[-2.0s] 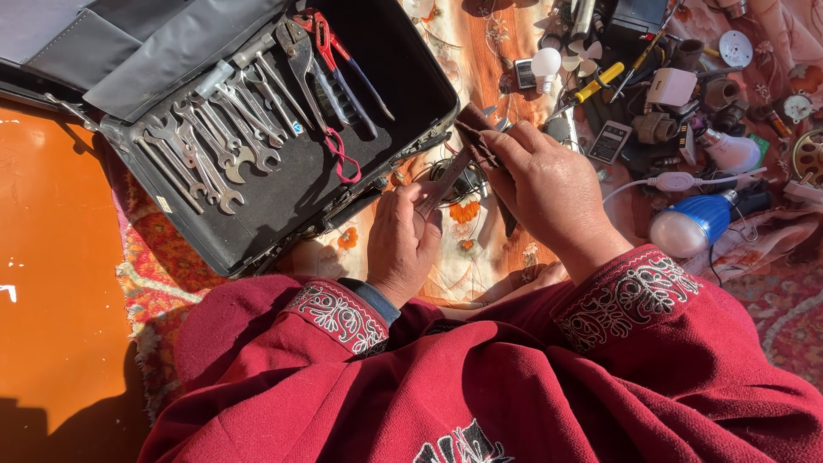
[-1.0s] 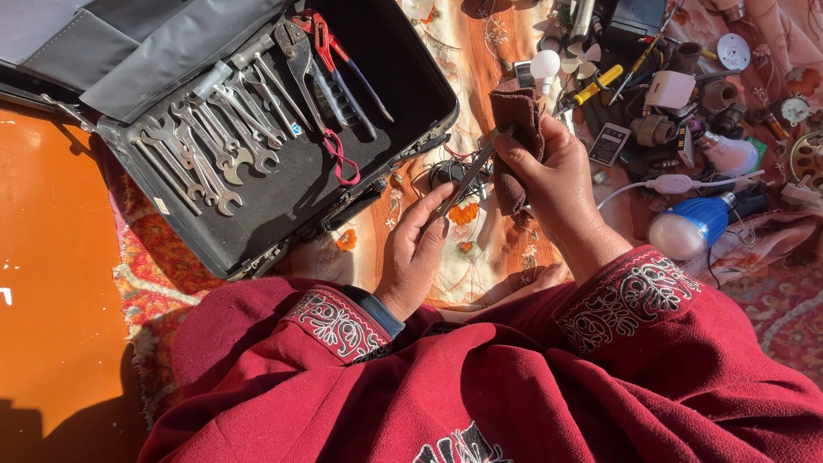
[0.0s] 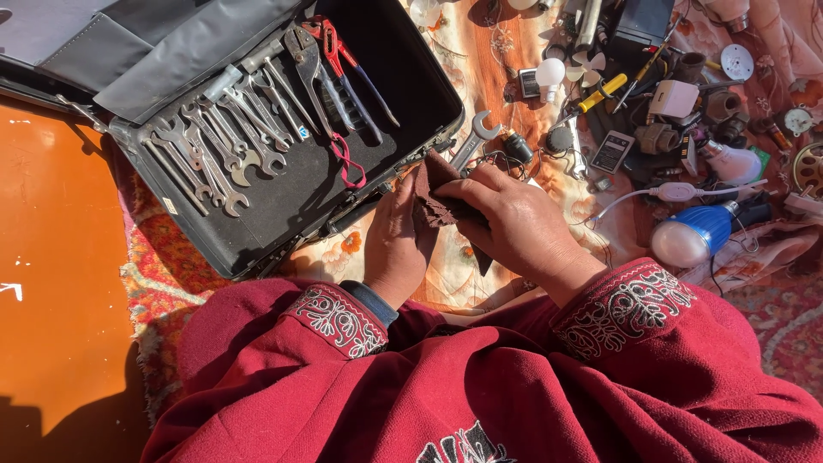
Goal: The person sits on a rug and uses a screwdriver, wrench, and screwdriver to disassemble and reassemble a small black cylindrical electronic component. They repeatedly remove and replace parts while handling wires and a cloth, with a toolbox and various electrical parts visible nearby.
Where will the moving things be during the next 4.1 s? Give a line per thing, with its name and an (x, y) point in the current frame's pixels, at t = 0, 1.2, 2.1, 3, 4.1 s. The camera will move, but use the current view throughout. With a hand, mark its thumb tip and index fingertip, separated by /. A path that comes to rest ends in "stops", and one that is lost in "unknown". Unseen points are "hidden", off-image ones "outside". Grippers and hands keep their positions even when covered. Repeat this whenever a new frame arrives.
large steel open-end wrench: (460, 158) (316, 142) (210, 146) (205, 144) (211, 150)
brown cloth: (445, 203) (517, 206) stops
left hand: (433, 210)/(414, 164) (349, 185)/(329, 150) (267, 172)/(256, 161) (260, 175)/(248, 161) (446, 245)/(457, 228)
right hand: (462, 221)/(442, 189) (361, 197)/(368, 195) (270, 166)/(275, 161) (266, 186)/(261, 184) (618, 151)/(615, 143)

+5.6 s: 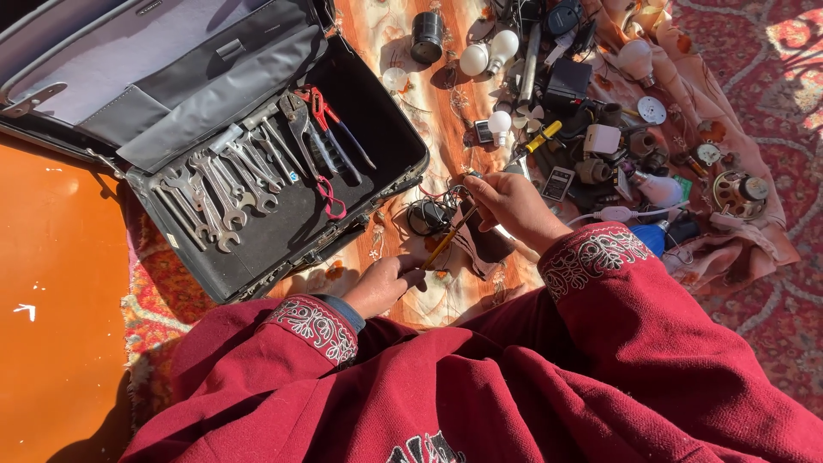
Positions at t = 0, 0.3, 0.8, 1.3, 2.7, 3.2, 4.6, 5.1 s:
brown cloth: (484, 244) (474, 238) (470, 225) (413, 248) (451, 188) (457, 199) (426, 228) (432, 260)
thin yellow double-ended screwdriver: (444, 243) (411, 229) (407, 215) (433, 200) (435, 233) (413, 200) (423, 210) (404, 226)
left hand: (426, 273)/(430, 270) (409, 258)/(416, 259) (410, 246)/(416, 245) (423, 254)/(426, 252) (429, 249)/(436, 256) (405, 234)/(423, 236) (427, 248)/(433, 249) (384, 213)/(394, 210)
right hand: (465, 181)/(476, 209) (464, 233)/(482, 200) (458, 204)/(472, 183) (408, 237)/(384, 203) (445, 170)/(446, 164) (454, 175)/(450, 181) (401, 215)/(408, 220) (412, 249)/(413, 231)

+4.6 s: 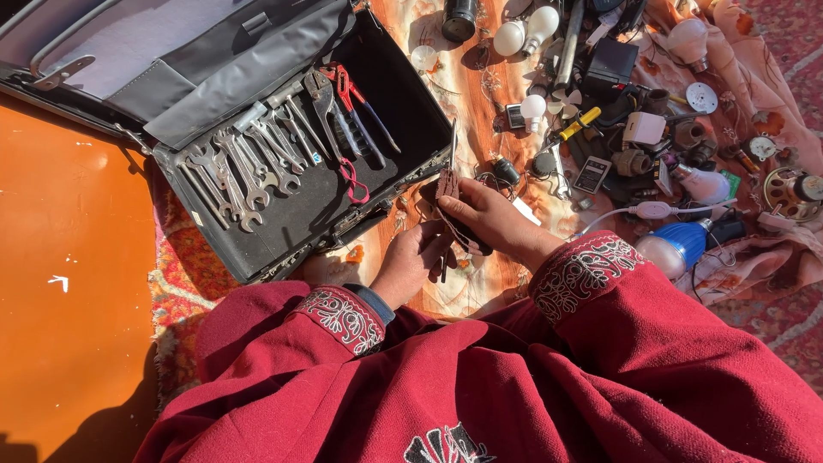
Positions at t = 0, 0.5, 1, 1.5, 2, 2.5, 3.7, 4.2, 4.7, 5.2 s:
brown cloth: (454, 215) (458, 249) (476, 242) (454, 252) (458, 257) (453, 255) (516, 152) (443, 236) (508, 156) (440, 223)
thin yellow double-ended screwdriver: (450, 195) (429, 212) (359, 190) (421, 218) (394, 213) (388, 194) (451, 225) (431, 205) (461, 240) (438, 202)
left hand: (452, 236)/(459, 237) (410, 198)/(420, 195) (301, 170)/(326, 173) (390, 192)/(419, 207) (347, 179)/(377, 196) (405, 203)/(416, 198) (445, 249)/(448, 248) (434, 250)/(432, 243) (461, 271)/(447, 265) (446, 245)/(439, 237)
right hand: (428, 200)/(434, 205) (437, 236)/(439, 217) (458, 231)/(461, 212) (427, 231)/(432, 213) (433, 247)/(437, 230) (428, 242)/(432, 232) (510, 131)/(504, 136) (414, 236)/(420, 216) (491, 151)/(499, 140) (424, 219)/(429, 194)

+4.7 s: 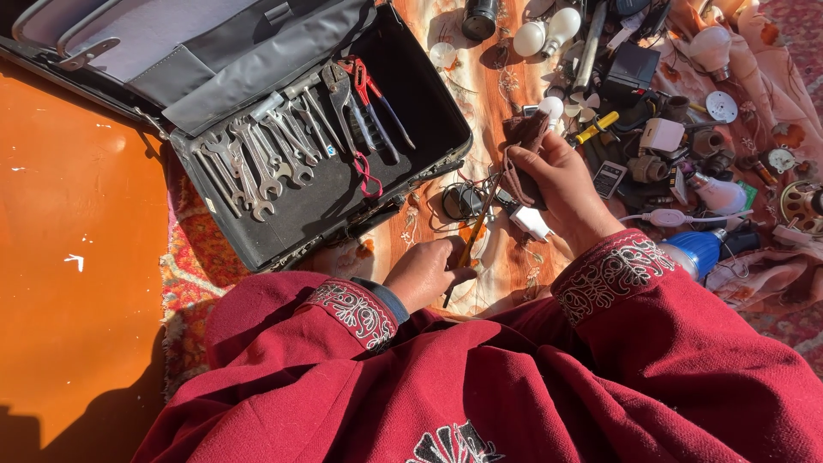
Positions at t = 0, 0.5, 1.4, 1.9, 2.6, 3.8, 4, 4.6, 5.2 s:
brown cloth: (525, 157) (453, 222) (485, 188) (463, 236) (469, 268) hidden hidden hidden (500, 275)
thin yellow double-ended screwdriver: (472, 239) (451, 200) (450, 212) (450, 204) (398, 210) (261, 181) (250, 187) (232, 180) (228, 180)
left hand: (471, 270)/(457, 264) (457, 244)/(450, 236) (456, 250)/(454, 235) (420, 212)/(428, 208) (357, 169)/(377, 178) (272, 182)/(262, 184) (270, 179)/(260, 184) (274, 181)/(271, 193) (314, 183)/(303, 177)
right hand: (507, 152)/(516, 141) (437, 217)/(443, 192) (483, 174)/(485, 166) (444, 221)/(444, 203) (452, 259)/(444, 240) (304, 213)/(309, 216) (301, 217)/(308, 220) (272, 223)/(279, 227) (355, 220)/(354, 211)

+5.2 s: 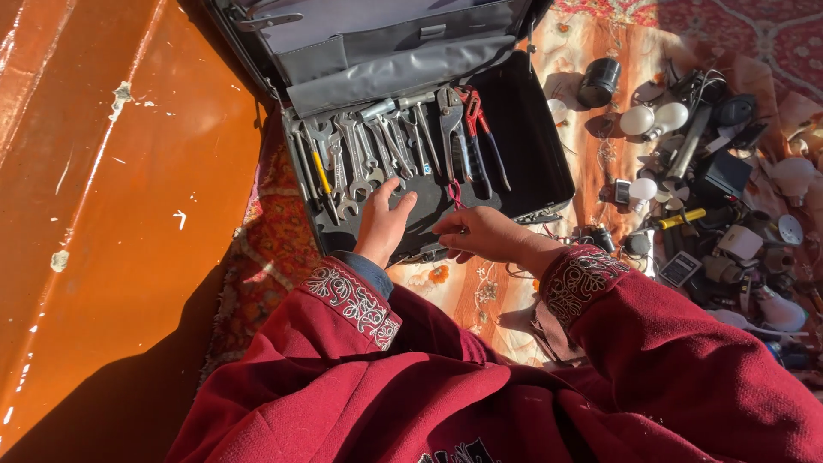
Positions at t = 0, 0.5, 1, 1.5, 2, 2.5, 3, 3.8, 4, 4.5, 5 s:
brown cloth: (553, 334) (553, 334) (553, 334) (553, 334) (534, 316) (632, 276) (663, 291) (693, 284) (685, 289) (759, 272) (701, 313)
screwdriver with thick yellow handle: (682, 219) (682, 219) (652, 208) (599, 270) (580, 251) (590, 246) (637, 283) (637, 283) (627, 287) (639, 312) (644, 300)
left hand: (414, 194)/(395, 183) (588, 294)/(586, 278) (593, 304)/(585, 292) (586, 286)/(579, 272) (574, 273)/(559, 248) (577, 266)/(569, 247) (592, 304)/(627, 263) (621, 296)/(621, 262) (607, 299)/(623, 265) (618, 316)/(632, 287) (625, 311)/(630, 282)
right hand: (443, 241)/(439, 231) (680, 248)/(676, 237) (647, 226)/(642, 221) (599, 262)/(592, 252) (523, 310)/(514, 280) (626, 282)/(625, 275) (627, 284)/(623, 275) (705, 271)/(676, 274) (663, 292)/(666, 274) (750, 267)/(757, 260) (680, 288)/(682, 249)

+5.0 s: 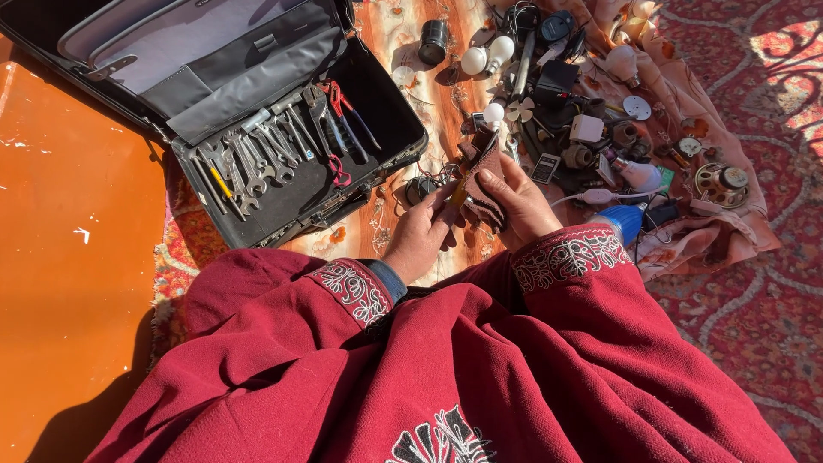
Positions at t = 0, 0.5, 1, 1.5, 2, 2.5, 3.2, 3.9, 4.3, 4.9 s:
brown cloth: (484, 180) (544, 153) (486, 191) (558, 154) (477, 193) (555, 158) (490, 186) (467, 193) (502, 176) (471, 196)
screwdriver with thick yellow handle: (459, 192) (476, 210) (465, 204) (466, 218) (456, 205) (457, 210) (459, 217) (441, 218) (457, 217) (452, 204)
left hand: (454, 207)/(459, 185) (460, 226)/(467, 210) (465, 216)/(472, 206) (460, 216)/(473, 217) (460, 211)/(467, 207) (454, 211)/(464, 210) (465, 232)/(454, 215) (458, 225)/(441, 206) (461, 236)/(447, 217) (455, 219)/(461, 210)
right hand: (471, 169)/(480, 143) (542, 144)/(549, 137) (474, 175)/(474, 165) (557, 146)/(563, 146) (468, 177)/(471, 166) (557, 146)/(562, 146) (482, 171)/(490, 160) (458, 183)/(468, 172) (490, 160)/(500, 152) (461, 190)/(465, 169)

